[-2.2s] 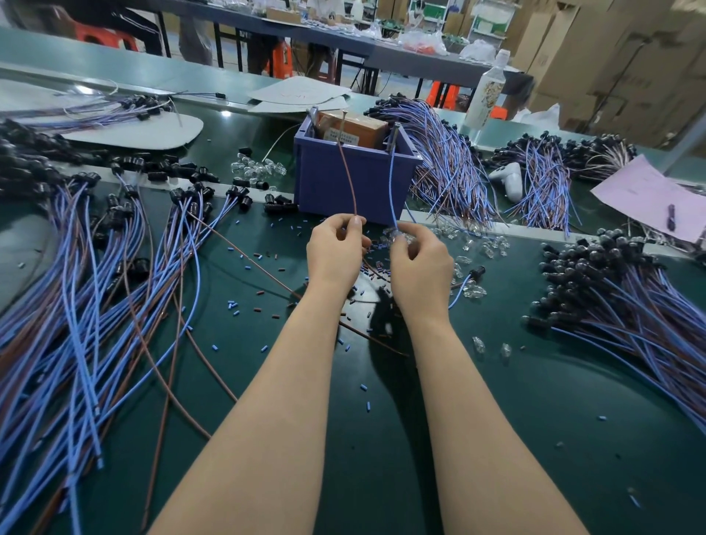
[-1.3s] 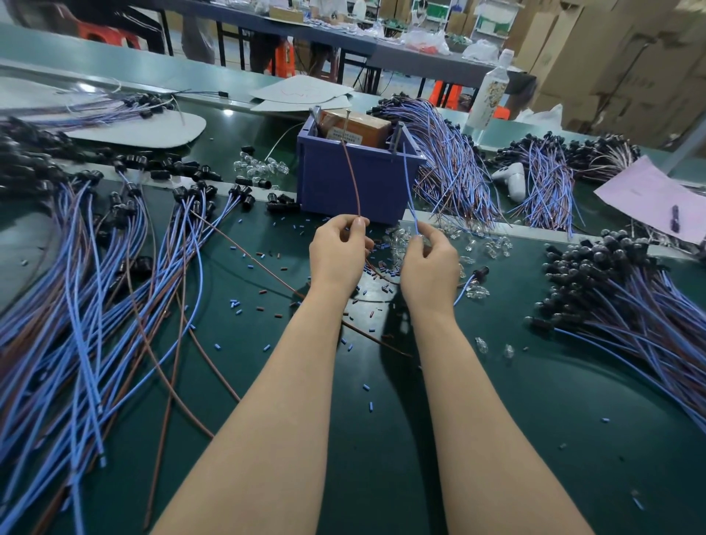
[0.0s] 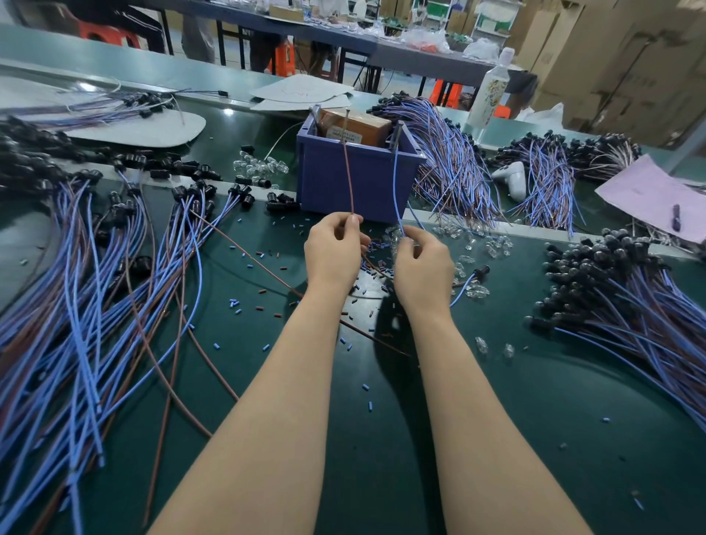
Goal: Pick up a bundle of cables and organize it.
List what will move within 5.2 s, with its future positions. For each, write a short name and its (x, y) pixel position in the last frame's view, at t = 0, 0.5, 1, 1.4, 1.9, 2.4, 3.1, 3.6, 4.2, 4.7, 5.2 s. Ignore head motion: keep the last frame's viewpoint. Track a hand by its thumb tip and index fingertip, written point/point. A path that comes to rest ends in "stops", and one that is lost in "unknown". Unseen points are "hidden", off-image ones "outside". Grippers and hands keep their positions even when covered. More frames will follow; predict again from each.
blue and brown cable with black socket: (377, 271) (368, 247) (361, 277) (329, 261) (305, 277) (305, 281) (281, 280) (287, 278) (294, 272) (301, 259) (304, 255)
small clear plastic cap: hidden hidden hidden hidden hidden hidden hidden hidden (433, 270) (434, 264) (395, 233)
left hand: (349, 215)/(362, 220) (360, 209)/(363, 211) (283, 190)/(221, 151) (413, 235)/(412, 221) (401, 245)/(400, 251) (397, 236)/(397, 251) (368, 212)/(373, 224) (364, 227)/(368, 220) (377, 244)/(382, 234) (381, 246)/(387, 235) (381, 250)/(393, 239)
right hand: (409, 237)/(404, 224) (363, 242)/(351, 235) (461, 276)/(443, 259) (426, 255)/(423, 247) (409, 238)/(405, 248) (407, 227)/(403, 247) (469, 232)/(466, 241) (398, 260)/(397, 250) (425, 262)/(427, 256) (427, 256)/(435, 256) (403, 238)/(397, 231)

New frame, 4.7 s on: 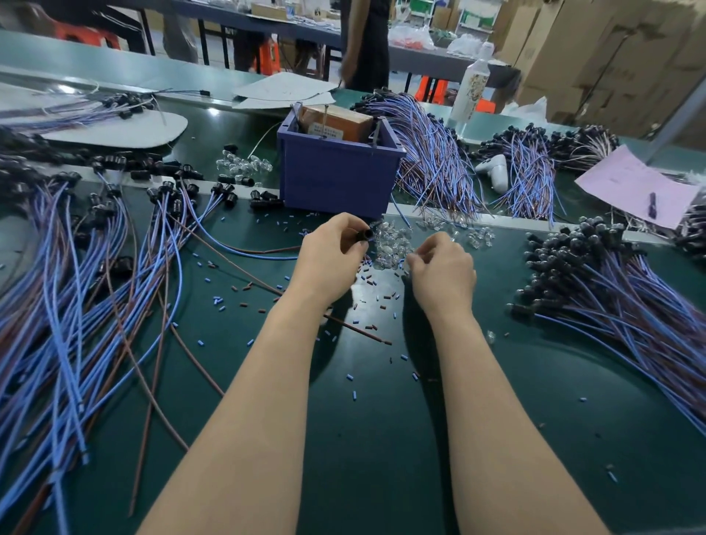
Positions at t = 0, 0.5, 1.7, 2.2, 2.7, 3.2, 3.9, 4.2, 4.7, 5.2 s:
blue and brown cable with black socket: (285, 255) (287, 251) (283, 272) (287, 274) (285, 255) (286, 253) (285, 270) (286, 272) (342, 206) (355, 214)
small clear plastic cap: (417, 256) (376, 226) (389, 245) (383, 240) (386, 222) (378, 227) (385, 227) (383, 225) hidden hidden
left hand: (363, 240)/(369, 228) (364, 244)/(376, 232) (376, 250)/(378, 249) (376, 247)/(383, 240) (365, 238)/(374, 227) (366, 239)/(379, 227) (380, 235)/(378, 238) (382, 232)/(377, 229) (349, 202)/(363, 200) (362, 213)/(369, 238)
right hand: (410, 249)/(418, 248) (384, 231)/(378, 224) (390, 241)/(385, 239) (383, 239)/(379, 236) (390, 225)/(392, 216) (387, 230)/(375, 225) (389, 228)/(389, 229) (386, 228)/(383, 228) (461, 222)/(453, 236) (377, 216)/(370, 211)

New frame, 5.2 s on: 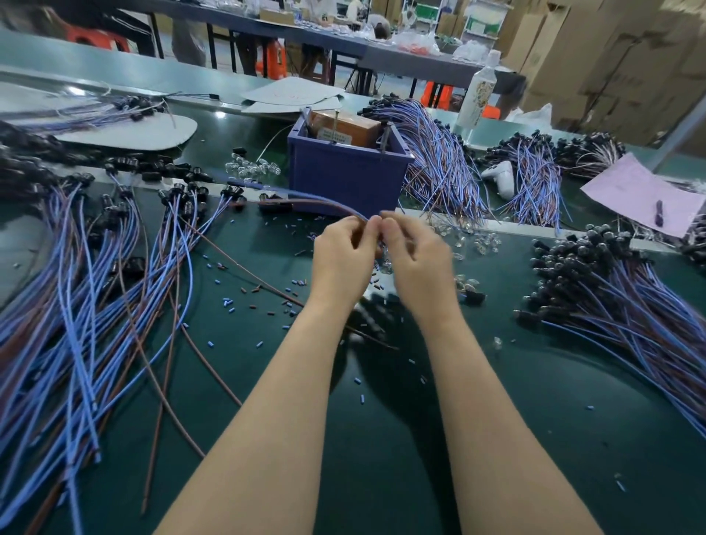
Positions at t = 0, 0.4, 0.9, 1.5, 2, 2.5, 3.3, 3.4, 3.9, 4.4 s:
blue and brown cable with black socket: (364, 218) (387, 228) (374, 296) (373, 304) stops
left hand: (371, 217)/(378, 243) (386, 246)/(390, 262) (318, 213)/(335, 217) (343, 225)/(305, 174) (342, 227)/(334, 202) (341, 228)/(336, 205) (343, 229)/(340, 207) (343, 228)/(340, 207) (339, 229)/(339, 210) (339, 233)/(340, 219)
right hand: (387, 221)/(379, 216) (384, 235)/(381, 233) (406, 236)/(415, 214) (387, 251)/(386, 224) (387, 249)/(385, 222) (387, 252)/(384, 224) (381, 253)/(375, 227) stops

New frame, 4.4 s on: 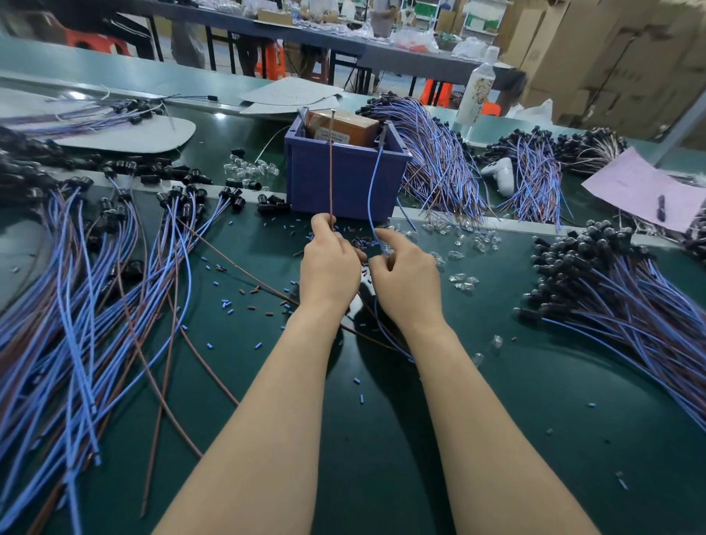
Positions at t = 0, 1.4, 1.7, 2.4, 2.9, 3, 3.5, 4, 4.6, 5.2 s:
blue and brown cable with black socket: (372, 309) (324, 296) (268, 290) (263, 293) (253, 289) (248, 290) (251, 289) (249, 288) (258, 284) (264, 278)
left hand: (337, 233)/(338, 219) (252, 177)/(183, 141) (396, 236)/(402, 250) (394, 247)/(394, 247) (396, 248)/(394, 252) (390, 258)/(385, 261) (386, 239)/(388, 244) (383, 240)/(384, 245) (393, 238)/(389, 240) (402, 230)/(399, 234)
right hand: (378, 254)/(373, 225) (372, 273)/(359, 279) (393, 248)/(386, 247) (400, 238)/(398, 250) (401, 237)/(396, 251) (423, 235)/(413, 246) (465, 296)/(485, 292) (420, 260)/(428, 252) (417, 276)/(431, 288) (468, 239)/(469, 233)

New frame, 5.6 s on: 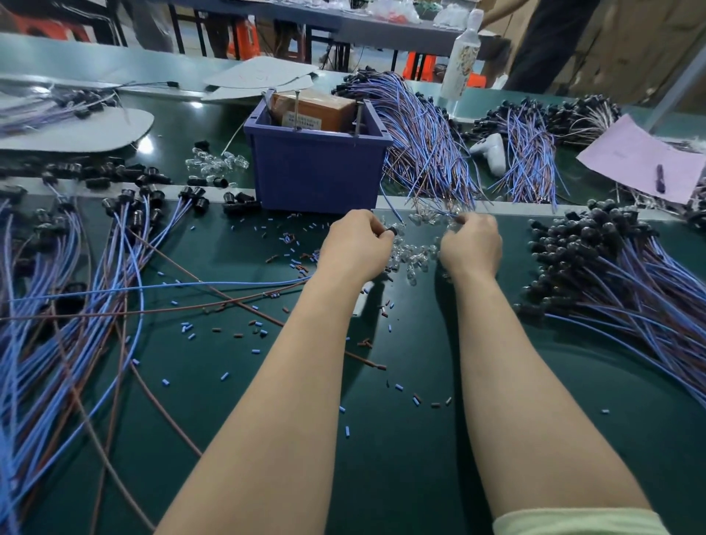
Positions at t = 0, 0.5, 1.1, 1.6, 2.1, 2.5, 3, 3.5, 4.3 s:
blue and brown cable with black socket: (237, 290) (235, 290) (210, 297) (241, 258) (243, 255) (236, 278) (232, 280) (229, 287) (237, 270)
small clear plastic cap: hidden hidden (384, 226) (369, 225) (364, 228) (374, 231) (370, 239) (371, 244) hidden
left hand: (386, 226)/(384, 231) (387, 230)/(386, 230) (361, 244)/(374, 233) (344, 243)/(358, 228) (348, 246)/(365, 231) (359, 241)/(368, 232) (360, 249)/(368, 241) (361, 253)/(367, 249) (365, 236)/(370, 225)
right hand: (458, 230)/(460, 217) (464, 239)/(462, 232) (392, 228)/(381, 213) (376, 231)/(372, 220) (374, 230)/(364, 224) (385, 236)/(375, 229) (378, 246)/(367, 238) (376, 249)/(368, 243) (373, 233)/(374, 232)

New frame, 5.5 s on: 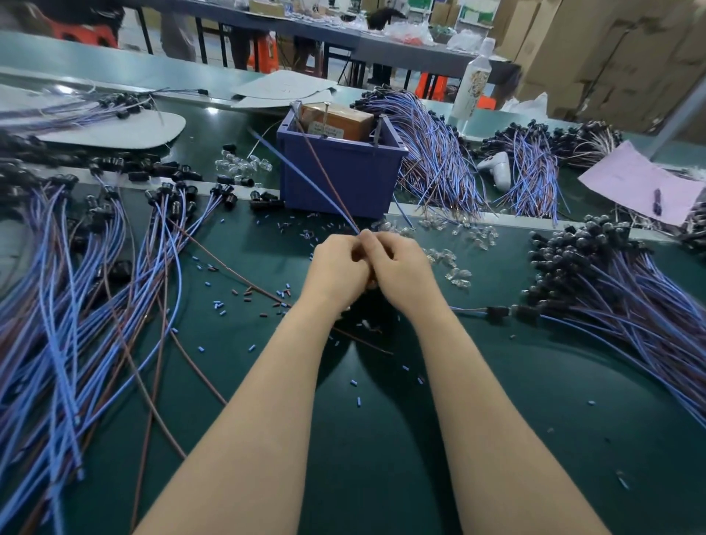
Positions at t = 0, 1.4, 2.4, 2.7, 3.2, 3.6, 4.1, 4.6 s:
blue and brown cable with black socket: (363, 243) (372, 283) (364, 272) (362, 269) stops
left hand: (361, 255)/(384, 263) (338, 220)/(334, 194) stops
right hand: (361, 231)/(349, 248) (396, 238)/(392, 232) (379, 244)/(373, 240) (374, 245)/(369, 239) stops

